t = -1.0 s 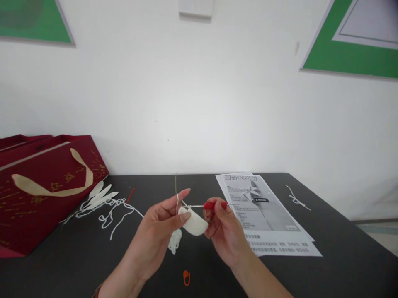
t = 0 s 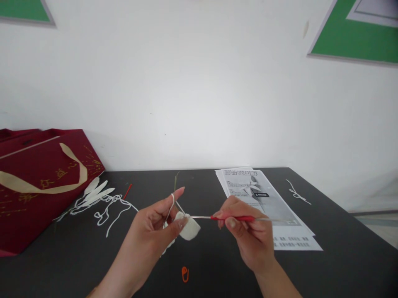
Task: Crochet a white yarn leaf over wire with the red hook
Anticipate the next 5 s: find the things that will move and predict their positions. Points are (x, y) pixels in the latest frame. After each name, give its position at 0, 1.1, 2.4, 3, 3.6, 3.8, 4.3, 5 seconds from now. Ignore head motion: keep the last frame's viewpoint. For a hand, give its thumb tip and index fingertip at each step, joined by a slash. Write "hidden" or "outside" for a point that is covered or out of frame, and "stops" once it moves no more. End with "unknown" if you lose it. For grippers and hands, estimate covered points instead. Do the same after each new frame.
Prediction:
red crochet hook: (229, 219) (227, 203) (219, 247) (222, 231) (202, 238) (215, 234) (197, 235) (235, 217)
white crocheted leaf on wire: (188, 227) (195, 223) (188, 212) (188, 205) (188, 200) (192, 203) (189, 200) (194, 238)
left hand: (189, 213)/(185, 188) (190, 211)/(184, 185) (189, 210)/(186, 218) (183, 209)/(178, 199) (184, 205)/(178, 188) (184, 207)/(176, 184) (183, 205)/(181, 200) (191, 228)/(195, 195)
right hand: (226, 218)/(218, 218) (227, 194)/(222, 199) (208, 241)/(198, 231) (214, 230)/(207, 221) (199, 245)/(190, 232) (209, 232)/(199, 223) (199, 248)/(187, 232) (236, 210)/(226, 214)

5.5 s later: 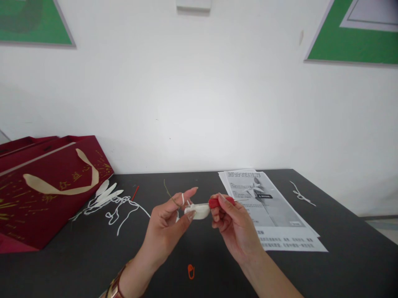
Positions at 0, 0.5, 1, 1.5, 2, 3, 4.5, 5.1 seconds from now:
red crochet hook: (220, 202) (218, 204) (220, 209) (222, 202) (222, 203) (213, 223) (227, 220) (227, 221)
white crocheted leaf on wire: (198, 211) (192, 208) (195, 206) (197, 205) (200, 207) (200, 204) (187, 241) (184, 246)
left hand: (194, 210)/(193, 189) (196, 207)/(188, 182) (199, 207)/(190, 186) (198, 208)/(196, 188) (196, 207)/(190, 184) (192, 204)/(190, 184) (178, 225)/(194, 199) (177, 230)/(195, 202)
right hand: (221, 195)/(213, 197) (217, 198)/(211, 198) (217, 206)/(212, 202) (221, 198)/(214, 198) (220, 199)/(214, 199) (211, 228)/(204, 220) (227, 221)/(222, 221) (228, 225)/(221, 223)

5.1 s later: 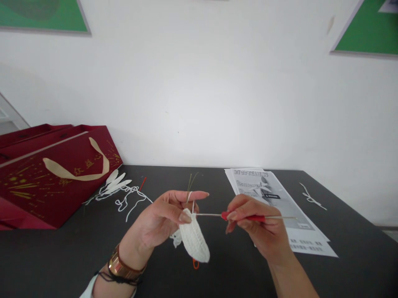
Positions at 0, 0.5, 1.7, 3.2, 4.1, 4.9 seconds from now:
red crochet hook: (240, 217) (241, 215) (241, 214) (235, 208) (242, 210) (237, 199)
white crocheted leaf on wire: (194, 238) (196, 235) (192, 237) (198, 215) (193, 220) (196, 211)
left hand: (187, 221)/(205, 196) (191, 219)/(206, 194) (198, 228)/(208, 198) (203, 208)/(199, 183) (202, 212)/(201, 186) (201, 207)/(201, 190)
right hand: (240, 220)/(233, 219) (240, 218)/(236, 217) (241, 217)/(237, 214) (234, 208)/(231, 203) (241, 212)/(238, 209) (238, 193)/(233, 195)

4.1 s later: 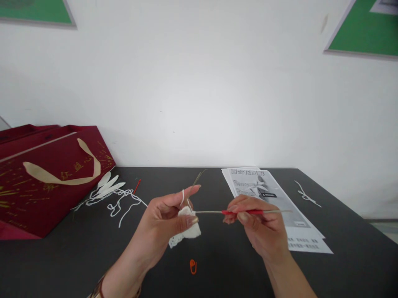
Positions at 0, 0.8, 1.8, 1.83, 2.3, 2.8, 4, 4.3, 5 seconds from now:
red crochet hook: (240, 213) (235, 200) (236, 204) (237, 205) (239, 211) (241, 216) (225, 199) (225, 199) (234, 192)
white crocheted leaf on wire: (190, 224) (192, 214) (192, 229) (192, 230) (193, 237) (188, 243) (198, 211) (202, 208) (216, 202)
left hand: (199, 216)/(198, 188) (198, 210)/(197, 192) (197, 217)/(200, 189) (197, 218)/(200, 190) (196, 222)/(204, 193) (195, 232)/(206, 201) (203, 209)/(207, 195) (202, 210)/(209, 199) (219, 194)/(214, 174)
right hand: (239, 214)/(236, 211) (236, 195)/(230, 196) (235, 204)/(233, 203) (236, 205)/(233, 204) (239, 212)/(236, 210) (244, 218)/(239, 218) (227, 194)/(221, 195) (227, 193)/(222, 197) (237, 187)/(230, 188)

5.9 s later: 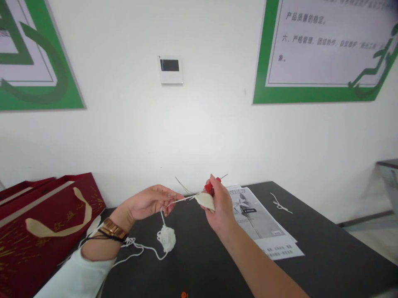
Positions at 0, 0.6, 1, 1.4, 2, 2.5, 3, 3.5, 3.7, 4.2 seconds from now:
red crochet hook: (211, 185) (203, 198) (202, 207) (199, 213) (197, 216) (198, 216) (193, 217) (190, 219) (190, 230) (191, 241)
white crocheted leaf on wire: (205, 200) (197, 217) (193, 223) (189, 225) (186, 227) (184, 225) (184, 227) (176, 229) (178, 236) (182, 246)
small bundle of white yarn: (167, 238) (173, 274) (182, 255) stops
left hand: (176, 199)/(185, 201) (164, 206)/(177, 188) (189, 209)/(174, 187) (185, 215)/(169, 194) (182, 217)/(164, 198) (180, 215)/(158, 197) (182, 218)/(176, 199) (178, 214)/(182, 215) (184, 219)/(187, 225) (192, 228)/(191, 236)
right hand: (211, 176)/(208, 188) (205, 187)/(201, 200) (203, 200)/(198, 210) (200, 208)/(198, 210) (198, 212)/(196, 212) (200, 213)/(199, 212) (195, 214)/(194, 216) (191, 221)/(198, 240) (187, 217)/(186, 207) (175, 216)/(172, 225)

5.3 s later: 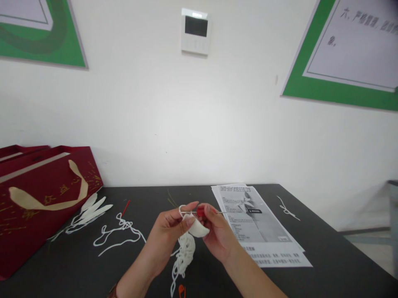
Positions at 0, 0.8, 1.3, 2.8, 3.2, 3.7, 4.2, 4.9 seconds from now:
red crochet hook: (204, 212) (210, 214) (212, 215) (209, 234) (208, 219) (211, 219) (211, 218) (212, 215)
white crocheted leaf on wire: (197, 228) (197, 225) (199, 225) (194, 224) (192, 227) (192, 224) (193, 223) (193, 220)
left hand: (195, 217)/(199, 205) (191, 215)/(180, 188) (192, 215)/(175, 185) (191, 217)/(187, 194) (189, 217)/(185, 188) (189, 216)/(179, 186) (192, 215)/(170, 182) (191, 215)/(177, 185)
right hand: (205, 206)/(202, 208) (208, 212)/(207, 209) (211, 211)/(211, 209) (204, 234)/(199, 226) (209, 215)/(208, 212) (210, 218)/(209, 213) (212, 215)/(211, 212) (212, 214)/(211, 209)

